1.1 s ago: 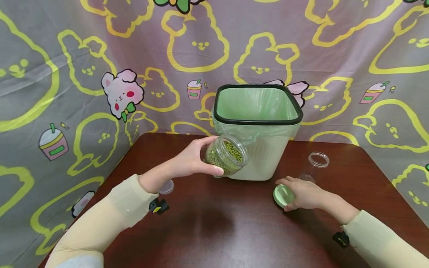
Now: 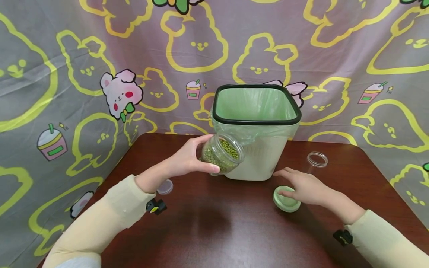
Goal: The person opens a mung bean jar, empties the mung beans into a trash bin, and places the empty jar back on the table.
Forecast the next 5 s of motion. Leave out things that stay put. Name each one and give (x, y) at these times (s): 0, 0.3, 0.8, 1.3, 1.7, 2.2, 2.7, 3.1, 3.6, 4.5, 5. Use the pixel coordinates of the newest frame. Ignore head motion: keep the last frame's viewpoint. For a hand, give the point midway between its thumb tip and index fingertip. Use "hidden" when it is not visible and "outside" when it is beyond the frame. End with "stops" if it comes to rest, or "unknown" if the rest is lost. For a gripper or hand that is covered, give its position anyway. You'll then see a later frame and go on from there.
clear plastic mung bean jar: (222, 153) (221, 152) (222, 151) (221, 151) (220, 151) (219, 151) (221, 150) (220, 151) (220, 152) (219, 138) (224, 120)
left hand: (222, 152) (221, 151) (221, 149) (220, 150) (220, 152) (219, 150) (221, 150) (220, 150) (220, 151) (219, 137) (222, 120)
right hand: (277, 185) (276, 172) (278, 127) (273, 98) (276, 98) (280, 99) (280, 105) (278, 108) (280, 107) (282, 110) (282, 111)

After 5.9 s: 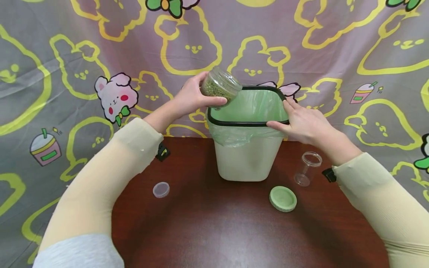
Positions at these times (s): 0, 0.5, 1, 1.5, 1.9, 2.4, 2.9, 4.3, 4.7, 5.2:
clear plastic mung bean jar: (221, 86) (222, 81) (225, 75) (233, 72) (233, 72) (235, 80) (234, 79) (236, 75) (234, 73) (233, 76)
left hand: (222, 89) (224, 83) (227, 77) (235, 71) (236, 73) (235, 82) (235, 82) (237, 77) stops

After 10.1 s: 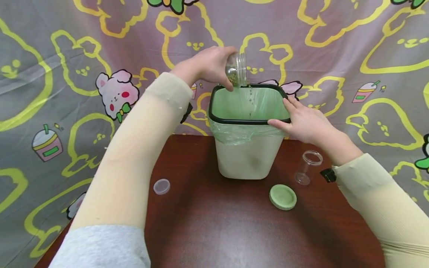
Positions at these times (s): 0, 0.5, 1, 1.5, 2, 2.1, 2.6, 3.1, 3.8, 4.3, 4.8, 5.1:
clear plastic mung bean jar: (234, 70) (232, 77) (232, 77) (232, 74) (230, 77) (230, 77) (231, 76) (232, 77) (229, 77) (231, 75) stops

